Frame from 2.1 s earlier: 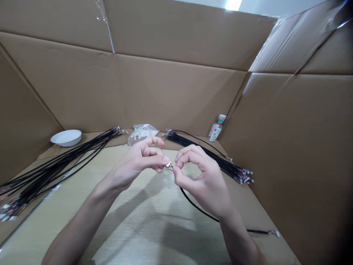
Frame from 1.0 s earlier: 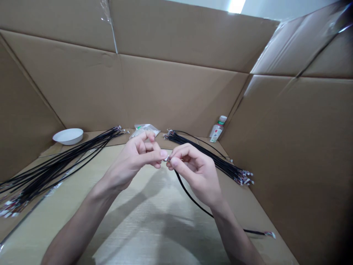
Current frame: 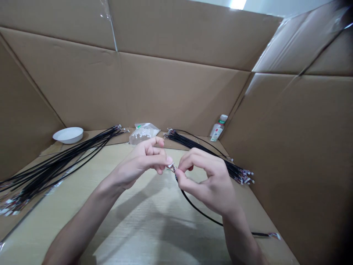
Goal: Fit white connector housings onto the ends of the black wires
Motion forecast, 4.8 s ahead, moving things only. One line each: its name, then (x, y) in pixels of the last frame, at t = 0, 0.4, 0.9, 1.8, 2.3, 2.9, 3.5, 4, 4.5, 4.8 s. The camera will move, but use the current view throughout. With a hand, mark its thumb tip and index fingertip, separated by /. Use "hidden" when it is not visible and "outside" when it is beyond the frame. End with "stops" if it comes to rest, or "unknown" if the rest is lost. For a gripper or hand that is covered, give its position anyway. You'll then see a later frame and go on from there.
black cable with wired ends: (214, 221) (219, 220) (219, 221) (219, 215) (219, 218) (217, 217) (217, 220) (217, 212) (215, 212) (218, 215)
left hand: (175, 161)/(165, 147) (176, 164)/(168, 150) (176, 168)/(170, 150) (176, 163)/(170, 147) (177, 164)/(170, 147) (180, 166)/(172, 151) (176, 164)/(168, 149) (177, 167)/(163, 152) (178, 162)/(167, 150) (176, 161)/(165, 147)
right hand: (180, 172)/(184, 181) (181, 175)/(186, 183) (183, 173)/(186, 184) (181, 169)/(176, 176) (179, 168)/(175, 174) (181, 170)/(176, 173) (179, 167)/(183, 176) (177, 165)/(180, 174) (177, 162)/(182, 171) (179, 165)/(186, 174)

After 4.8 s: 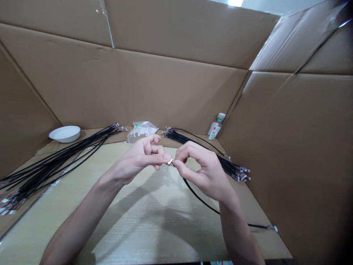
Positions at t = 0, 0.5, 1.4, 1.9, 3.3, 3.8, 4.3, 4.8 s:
black cable with wired ends: (213, 210) (208, 210) (212, 200) (222, 203) (209, 213) (214, 214) stops
small white connector housing: (170, 161) (169, 147) (173, 144) hidden (168, 153) (174, 157) (177, 158) (174, 154)
left hand: (173, 158)/(162, 145) (168, 143)/(161, 137) (168, 152)/(168, 155) (161, 149)/(160, 156) (169, 154)/(168, 156) (174, 158)/(174, 158) (177, 159)/(176, 158) (175, 156)/(175, 155)
right hand: (176, 162)/(182, 171) (172, 155)/(175, 160) (174, 157)/(177, 151) (168, 156)/(163, 154) (172, 157)/(174, 163) (178, 162)/(181, 168) (180, 162)/(182, 170) (177, 156)/(179, 163)

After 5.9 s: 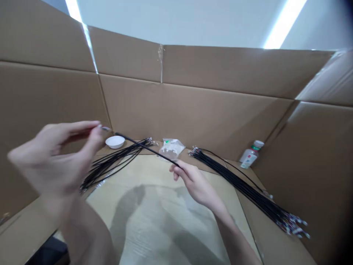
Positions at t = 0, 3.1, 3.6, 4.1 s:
black cable with wired ends: (234, 166) (239, 158) (262, 129) (239, 193)
right hand: (173, 164)/(170, 173) (211, 148)/(213, 146) (248, 127)/(253, 126) (227, 165)/(230, 162)

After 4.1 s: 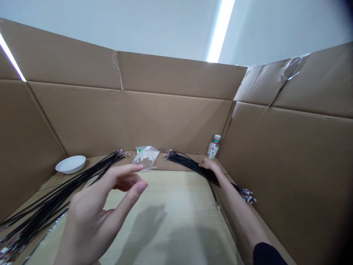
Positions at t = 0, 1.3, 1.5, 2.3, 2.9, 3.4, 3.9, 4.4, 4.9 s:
black cable with wired ends: (210, 184) (208, 181) (215, 184) (222, 190) (227, 190) (227, 191) (238, 194) (231, 194) (190, 194)
bunch of black cables: (204, 172) (198, 167) (206, 172) (216, 173) (223, 173) (224, 173) (222, 170) (212, 171) (212, 171)
left hand: (142, 183)/(140, 169) (156, 153)/(155, 150) (179, 144)/(177, 136) (184, 143)/(181, 136) (189, 141)/(186, 141) (189, 141)/(185, 138) (181, 139)/(177, 139) (184, 146)/(180, 143) (149, 152)/(147, 152)
right hand: (198, 161)/(200, 158) (175, 144)/(175, 142) (183, 139)/(184, 142) (190, 137)/(189, 141) (193, 139)/(193, 143) (195, 136)/(194, 140) (194, 142)/(196, 145) (213, 129)/(208, 135) (186, 139)/(181, 147)

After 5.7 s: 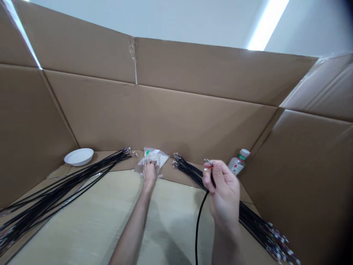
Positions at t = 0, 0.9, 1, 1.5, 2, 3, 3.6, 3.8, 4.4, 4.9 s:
black cable with wired ends: (196, 239) outside outside outside outside outside outside outside outside outside
small white connector housing: hidden (171, 181) (175, 195) (187, 201) (189, 202) hidden hidden hidden (195, 187) (201, 191)
left hand: (159, 165)/(156, 162) (167, 180)/(169, 168) (173, 199)/(180, 187) (184, 204)/(193, 192) (182, 204)/(190, 205) (173, 203)/(178, 205) (182, 210)/(179, 209) (183, 200)/(183, 202) (200, 189)/(197, 185) (204, 192)/(199, 188)
right hand: (215, 160)/(204, 167) (197, 185)/(190, 194) (198, 188)/(191, 200) (207, 198)/(201, 216) (201, 201)/(195, 221) (189, 206)/(188, 222) (185, 211)/(184, 210) (189, 206)/(188, 214) (203, 205)/(203, 215) (208, 205)/(209, 217)

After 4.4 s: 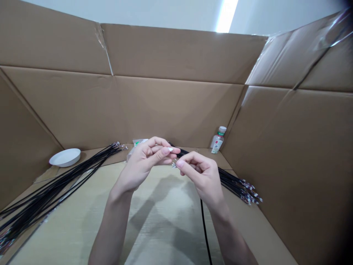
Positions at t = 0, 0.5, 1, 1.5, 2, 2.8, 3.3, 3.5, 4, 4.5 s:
black cable with wired ends: (206, 236) (208, 236) (210, 236) (202, 235) (203, 236) (192, 232) (191, 232) (192, 232) (197, 236) (208, 238)
small white connector housing: (170, 149) (176, 152) (178, 157) (178, 157) (180, 157) (176, 153) (176, 154) (175, 155) (170, 158) (173, 160)
left hand: (173, 149)/(172, 149) (177, 152)/(174, 151) (178, 156)/(180, 158) (178, 155)/(179, 155) (182, 156)/(182, 155) (171, 158)/(175, 156) (164, 155)/(176, 156) (164, 156)/(176, 156) (166, 162)/(170, 162) (169, 164)/(172, 164)
right hand: (176, 161)/(178, 169) (181, 160)/(183, 169) (179, 162)/(181, 170) (177, 160)/(181, 169) (179, 158)/(180, 167) (179, 152)/(176, 160) (178, 154)/(177, 160) (176, 157)/(176, 161) (170, 163)/(171, 166) (171, 167)/(171, 167)

